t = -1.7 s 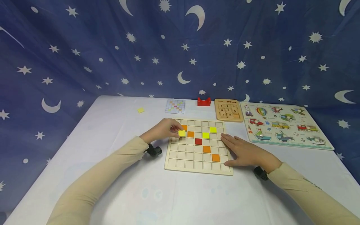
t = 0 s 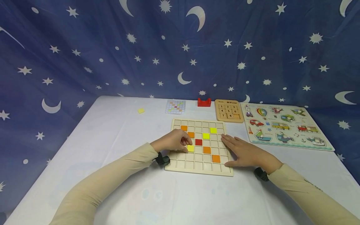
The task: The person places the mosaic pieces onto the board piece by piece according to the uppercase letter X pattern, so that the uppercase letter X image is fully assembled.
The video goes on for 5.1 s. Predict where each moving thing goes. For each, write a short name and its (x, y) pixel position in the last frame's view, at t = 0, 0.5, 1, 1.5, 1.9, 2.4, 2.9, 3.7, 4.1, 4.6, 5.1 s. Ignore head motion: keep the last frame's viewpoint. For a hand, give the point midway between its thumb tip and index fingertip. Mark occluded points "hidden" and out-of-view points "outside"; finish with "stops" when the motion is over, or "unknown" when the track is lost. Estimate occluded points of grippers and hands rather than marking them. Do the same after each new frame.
yellow square mosaic tile: (141, 111) (141, 111) (141, 111) (141, 111) (141, 111) (141, 111) (141, 111) (142, 112) (142, 112) (142, 112) (152, 114)
left hand: (189, 149) (188, 149) (181, 140) (162, 121) (149, 110) (139, 109) (140, 111) (141, 113) (141, 113) (140, 113) (150, 114)

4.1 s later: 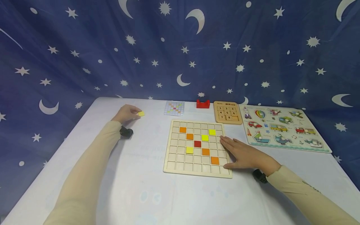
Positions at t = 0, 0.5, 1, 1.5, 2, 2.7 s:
yellow square mosaic tile: (141, 114) (141, 114) (151, 115) (166, 125) (175, 142) (180, 155)
left hand: (140, 114) (139, 114) (149, 116) (164, 126) (173, 142) (179, 156)

